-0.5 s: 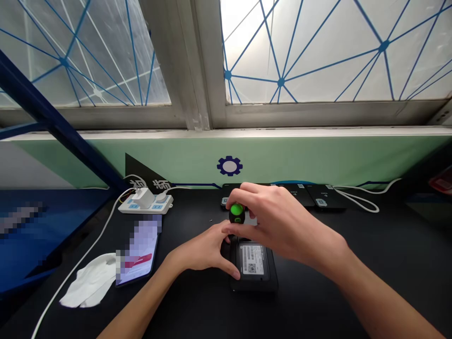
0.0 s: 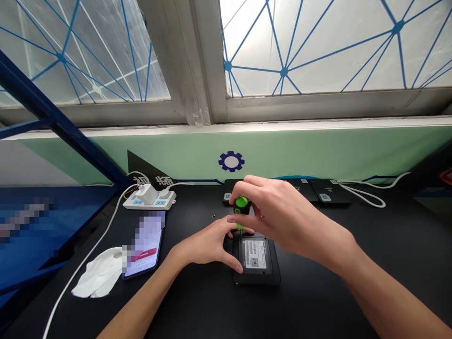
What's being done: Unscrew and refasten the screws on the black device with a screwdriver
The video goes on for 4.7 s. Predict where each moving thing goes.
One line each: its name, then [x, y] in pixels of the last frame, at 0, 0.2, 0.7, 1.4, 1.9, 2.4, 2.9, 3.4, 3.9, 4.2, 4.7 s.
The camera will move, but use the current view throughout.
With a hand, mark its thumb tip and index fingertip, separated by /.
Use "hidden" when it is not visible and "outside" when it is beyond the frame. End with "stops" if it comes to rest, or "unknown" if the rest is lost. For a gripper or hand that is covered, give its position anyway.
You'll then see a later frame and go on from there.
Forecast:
bright green and black screwdriver: [241, 217] [240, 215] [243, 213] [269, 203] [270, 202] [267, 197] [280, 181] [272, 187] [270, 190] [271, 211] [268, 239]
tiny screw: hidden hidden hidden hidden hidden [231, 209] [239, 218] [237, 222] [238, 222] [250, 243] [267, 274]
left hand: [248, 278]/[251, 234] [248, 277]/[251, 235] [247, 277]/[252, 235] [217, 214]/[212, 211] [217, 215]/[213, 219] [234, 209]/[229, 214] [244, 228]/[236, 217] [243, 228]/[234, 219] [243, 229]/[236, 220] [255, 251]/[252, 234] [272, 281]/[267, 273]
right hand: [230, 218]/[235, 209] [229, 218]/[239, 207] [229, 215]/[243, 213] [252, 190]/[281, 200] [253, 192]/[280, 198] [256, 185]/[274, 191] [272, 162]/[291, 177] [263, 169]/[282, 181] [264, 172]/[280, 183] [259, 206]/[272, 207] [260, 248]/[291, 248]

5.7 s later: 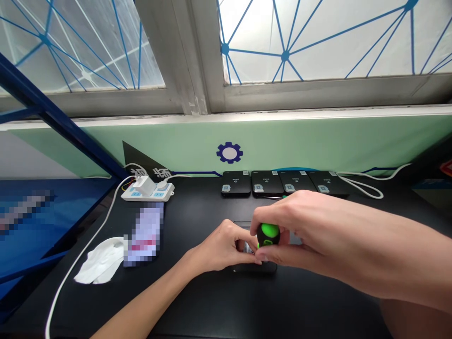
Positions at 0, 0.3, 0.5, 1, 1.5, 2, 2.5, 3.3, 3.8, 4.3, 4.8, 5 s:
bright green and black screwdriver: [267, 239] [275, 234] [273, 233] [267, 244] [271, 248] [267, 254] [266, 259] [276, 247] [277, 253] [277, 251] [276, 252] [273, 249]
left hand: [264, 265]/[259, 260] [264, 264]/[257, 262] [268, 263]/[253, 264] [268, 273]/[264, 261] [250, 282]/[263, 240] [249, 280]/[262, 236] [250, 282]/[261, 240] [249, 279]/[260, 232] stops
right hand: [260, 248]/[285, 253] [261, 247]/[297, 253] [257, 245]/[293, 253] [259, 267]/[254, 247] [284, 261]/[266, 235] [271, 290]/[265, 247] [277, 302]/[263, 251] [287, 278]/[271, 236] [290, 283]/[272, 241] [282, 280]/[272, 236] [277, 289]/[276, 239] [291, 269]/[263, 243]

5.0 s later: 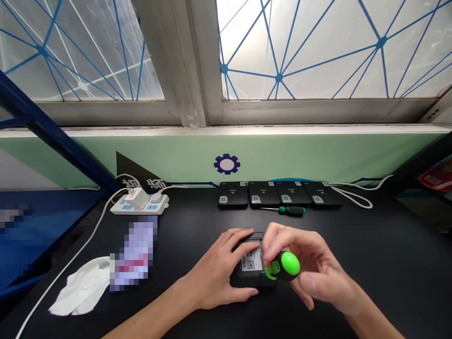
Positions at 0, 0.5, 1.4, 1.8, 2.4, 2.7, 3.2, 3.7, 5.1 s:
right hand: [298, 290]/[268, 262] [290, 290]/[271, 254] [289, 307]/[280, 259] [291, 293]/[269, 260] [273, 281]/[263, 250] [280, 293]/[266, 258] [290, 285]/[280, 245] [280, 296]/[267, 261] [282, 278]/[271, 249]

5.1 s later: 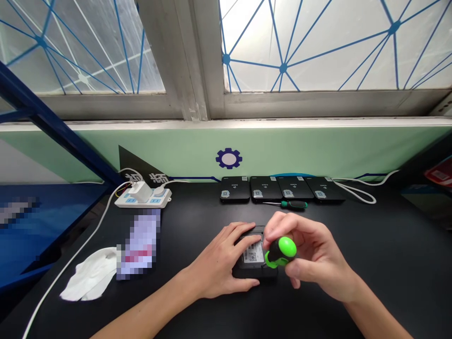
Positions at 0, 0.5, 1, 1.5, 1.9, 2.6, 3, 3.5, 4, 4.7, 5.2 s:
black set-top box: [254, 252] [255, 253] [254, 253] [255, 254] [254, 255] [251, 250] [252, 251] [246, 239] [241, 240] [246, 244] [250, 246]
bright green and black screwdriver: [276, 254] [279, 255] [279, 258] [286, 256] [301, 206] [287, 203] [274, 211] [274, 210] [268, 215] [268, 216] [270, 213]
left hand: [254, 284]/[262, 240] [254, 284]/[263, 238] [255, 284]/[263, 241] [255, 289]/[261, 235] [252, 286]/[258, 229] [252, 274]/[251, 221] [250, 276]/[245, 217] [236, 257]/[237, 207] [238, 229]/[251, 230] [248, 252]/[240, 213] [248, 276]/[247, 215]
right hand: [285, 267]/[273, 240] [292, 269]/[268, 245] [283, 283]/[277, 249] [311, 277]/[290, 244] [329, 209]/[331, 212] [281, 207]/[289, 200] [263, 213]/[270, 206] [265, 212]/[263, 202] [254, 220]/[257, 212] [254, 220]/[258, 214] [261, 215]/[262, 211]

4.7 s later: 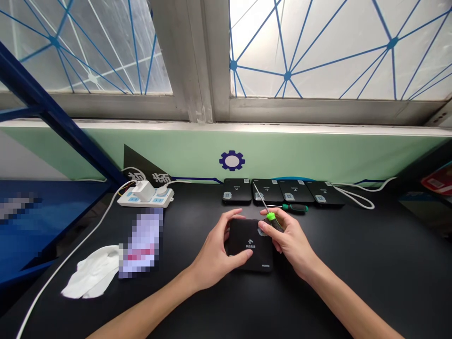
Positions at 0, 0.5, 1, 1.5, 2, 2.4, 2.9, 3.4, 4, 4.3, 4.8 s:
black set-top box: [250, 245] [252, 247] [255, 248] [252, 245] [253, 247] [251, 247] [255, 246] [258, 244] [265, 242] [264, 241] [261, 241]
bright green and black screwdriver: [271, 218] [272, 215] [276, 209] [277, 213] [282, 215] [283, 212] [287, 215] stops
left hand: [251, 253]/[244, 214] [251, 277]/[250, 216] [253, 278]/[251, 221] [247, 279]/[249, 218] [248, 277]/[250, 217] [237, 276]/[251, 215] [235, 272]/[254, 217] [241, 268]/[253, 214] [254, 270]/[251, 213] [256, 270]/[250, 212] [249, 270]/[252, 216]
right hand: [259, 221]/[261, 216] [264, 218]/[264, 214] [271, 213]/[269, 204] [277, 220]/[274, 212] [280, 219]/[279, 211] [286, 213]/[280, 208] [279, 222]/[271, 219] [271, 222]/[262, 221] [271, 219]/[263, 223] [271, 223]/[264, 222] [271, 225]/[264, 219]

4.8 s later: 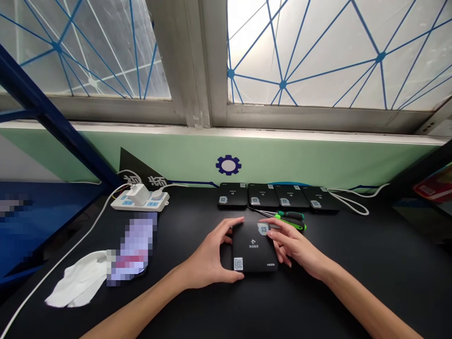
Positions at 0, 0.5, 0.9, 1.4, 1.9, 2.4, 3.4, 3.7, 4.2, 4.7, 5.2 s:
black set-top box: [254, 247] [254, 250] [254, 250] [254, 251] [252, 253] [253, 252] [239, 250] [231, 241] [239, 258] stops
left hand: [242, 277]/[246, 221] [239, 278]/[248, 222] [239, 280]/[248, 223] [237, 281]/[248, 223] [233, 281]/[246, 221] [241, 263]/[244, 219] [236, 278]/[235, 211] [235, 271]/[223, 202] [240, 291]/[250, 221] [245, 290]/[252, 229] [248, 290]/[253, 237]
right hand: [265, 230]/[258, 224] [265, 233]/[259, 228] [265, 233]/[259, 228] [263, 234]/[259, 226] [265, 233]/[260, 229] [266, 232]/[262, 229] [279, 216]/[281, 208] [278, 219]/[280, 209] [275, 225]/[275, 217] [279, 221]/[270, 210] [292, 214]/[290, 210]

